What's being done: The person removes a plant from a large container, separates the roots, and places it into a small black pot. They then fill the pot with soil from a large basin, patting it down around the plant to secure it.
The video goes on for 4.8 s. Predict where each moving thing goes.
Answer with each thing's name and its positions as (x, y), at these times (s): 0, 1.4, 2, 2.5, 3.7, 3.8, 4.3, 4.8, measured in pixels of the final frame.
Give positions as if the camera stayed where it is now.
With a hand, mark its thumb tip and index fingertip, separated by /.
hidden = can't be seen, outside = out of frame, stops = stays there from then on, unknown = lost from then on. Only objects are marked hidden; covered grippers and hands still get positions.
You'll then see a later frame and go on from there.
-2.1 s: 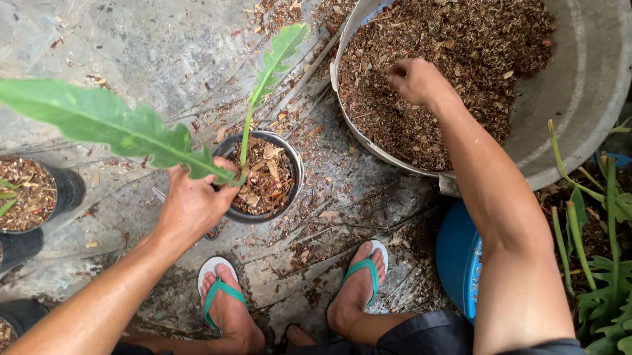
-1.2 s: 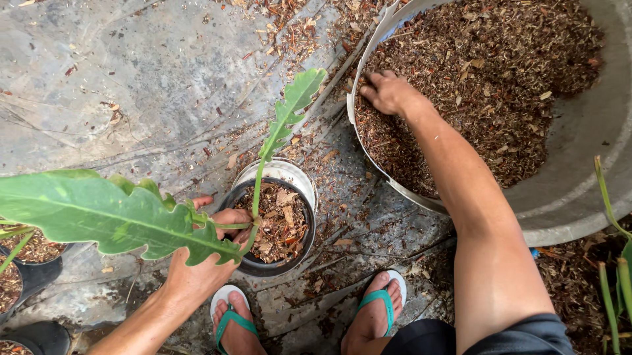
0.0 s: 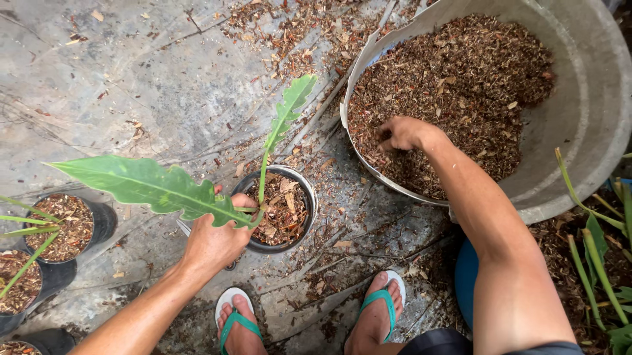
green plant with long serrated leaves: (217, 200) (234, 202) (237, 218) (240, 215) (247, 184) (247, 179) (244, 169) (245, 170)
left hand: (254, 215)/(254, 212) (252, 218)/(257, 204) (260, 219)/(265, 212) (260, 218)/(263, 213) (263, 214)/(264, 203) (264, 215)/(265, 201) (266, 211)/(268, 195) (265, 209)/(269, 194)
right hand: (375, 150)/(372, 141) (388, 143)/(389, 130) (287, 187)/(279, 177) (289, 204)/(257, 188) (297, 190)/(271, 180) (297, 187)/(275, 180) (300, 177)/(277, 165) (278, 167)/(274, 158)

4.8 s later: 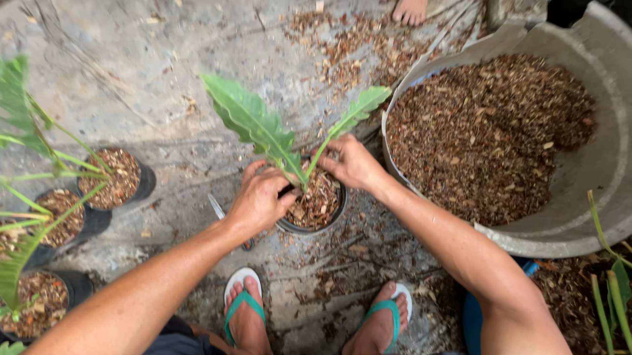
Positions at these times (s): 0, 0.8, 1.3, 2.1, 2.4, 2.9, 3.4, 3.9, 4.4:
green plant with long serrated leaves: (286, 156) (300, 138) (305, 132) (321, 136) (320, 137) (313, 141) (306, 145) (305, 148) (305, 150)
left hand: (297, 195)/(303, 182) (297, 187)/(298, 180) (299, 191)/(297, 178) (316, 208)/(299, 175) (319, 207)/(301, 174) (312, 200)/(303, 179) (312, 199)/(305, 179) stops
right hand: (315, 159)/(312, 151) (331, 189)/(316, 173) (338, 189)/(322, 172) (333, 188)/(315, 174) (329, 191)/(316, 176) (327, 193)/(314, 173) (330, 183)/(316, 169) (321, 186)/(305, 178) (325, 192)/(316, 180)

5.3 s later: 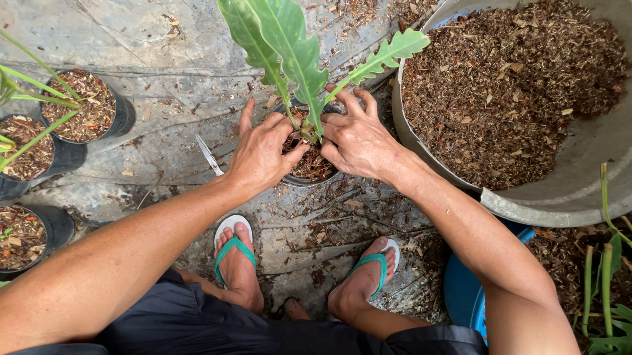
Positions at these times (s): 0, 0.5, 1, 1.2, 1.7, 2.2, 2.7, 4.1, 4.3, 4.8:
green plant with long serrated leaves: (309, 91) (308, 88) (281, 93) (278, 94) (255, 119) (253, 129) (267, 105) (254, 130) (253, 128) (247, 130)
left hand: (306, 148)/(302, 124) (305, 149)/(299, 125) (300, 150)/(289, 128) (301, 152)/(290, 129) (296, 159)/(281, 136) (299, 159)/(286, 140) (298, 155)/(286, 137) (297, 164)/(284, 153) (297, 165)/(284, 150) (295, 165)/(286, 146)
right hand: (328, 145)/(320, 133) (332, 148)/(333, 144) (394, 83)/(384, 77) (438, 74)/(434, 69) (413, 75)/(423, 58) (394, 82)/(401, 69) (404, 121)/(401, 95) (433, 76)/(413, 68) (435, 91)/(428, 83) (476, 69)/(502, 69)

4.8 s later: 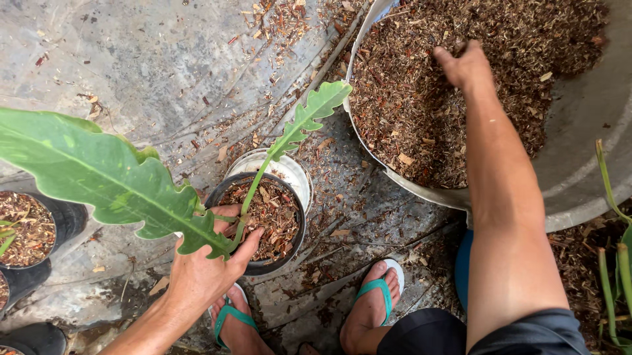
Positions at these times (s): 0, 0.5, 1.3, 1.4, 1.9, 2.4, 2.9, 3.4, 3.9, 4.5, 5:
green plant with long serrated leaves: (193, 217) (200, 207) (208, 196) (209, 192) (234, 153) (262, 139) (268, 139) (272, 135) (275, 134) (273, 142) (270, 142)
left hand: (257, 235)/(242, 217) (259, 233)/(243, 217) (260, 233)/(243, 217) (262, 231)/(243, 219) (263, 223)/(250, 192) (259, 211)/(255, 189) (250, 198)/(257, 184) (262, 204)/(260, 182) (265, 204)/(262, 187) (262, 206)/(254, 191) (261, 206)/(255, 192)
right hand: (434, 54)/(463, 45) (418, 82)/(421, 64) (379, 88)/(367, 86) (380, 94)/(373, 89) (418, 109)/(421, 89) (308, 228)/(288, 216) (291, 255)/(245, 246) (296, 245)/(276, 231) (282, 269)/(262, 249) (287, 271)/(281, 246) (288, 267)/(277, 234)

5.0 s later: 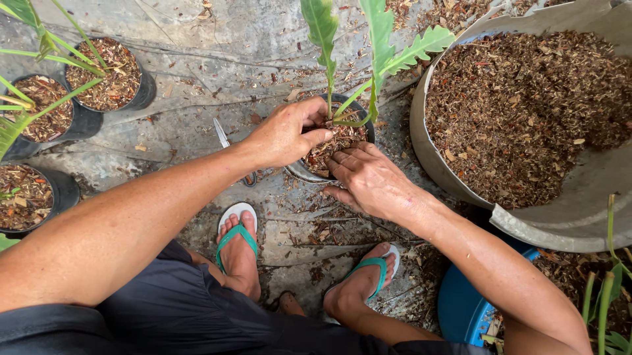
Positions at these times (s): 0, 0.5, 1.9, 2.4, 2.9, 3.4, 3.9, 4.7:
green plant with long serrated leaves: (363, 83) (372, 87) (368, 87) (365, 94) (373, 94) (373, 92) (375, 100) (383, 91)
left hand: (330, 134)/(328, 122) (332, 138)/(331, 128) (330, 140)/(329, 128) (327, 145)/(329, 130) (326, 148)/(327, 128) (321, 144)/(326, 122) (317, 143)/(325, 126) (316, 149)/(323, 121)
right hand: (329, 194)/(331, 164) (336, 190)/(348, 147) (332, 187)/(349, 156) (353, 152)/(340, 133) (359, 156)/(347, 137) (329, 194)/(329, 173) (324, 190)/(328, 172) (337, 193)/(351, 169)

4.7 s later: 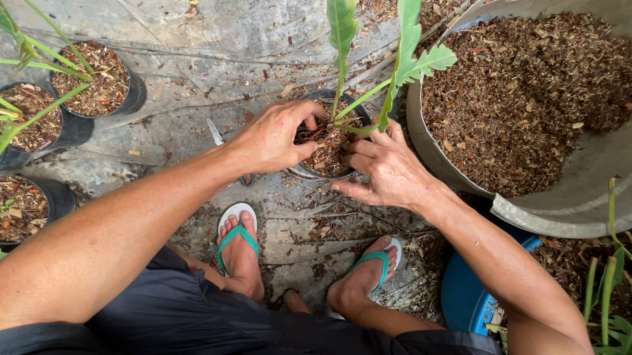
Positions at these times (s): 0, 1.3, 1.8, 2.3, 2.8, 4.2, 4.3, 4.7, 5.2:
left hand: (312, 146)/(318, 117) (307, 158)/(284, 98) (307, 160)/(321, 116) (311, 155)/(319, 118) (319, 148)/(322, 119) (320, 132)/(312, 127) (315, 131)/(307, 129) (298, 136)/(309, 109) (320, 154)/(324, 119)
right hand: (336, 190)/(349, 164) (329, 189)/(332, 170) (335, 175)/(347, 157) (344, 157)/(346, 144) (327, 149)/(327, 134) (340, 149)/(343, 132) (340, 148)/(344, 131) (340, 149)/(343, 132) (337, 155)/(338, 131)

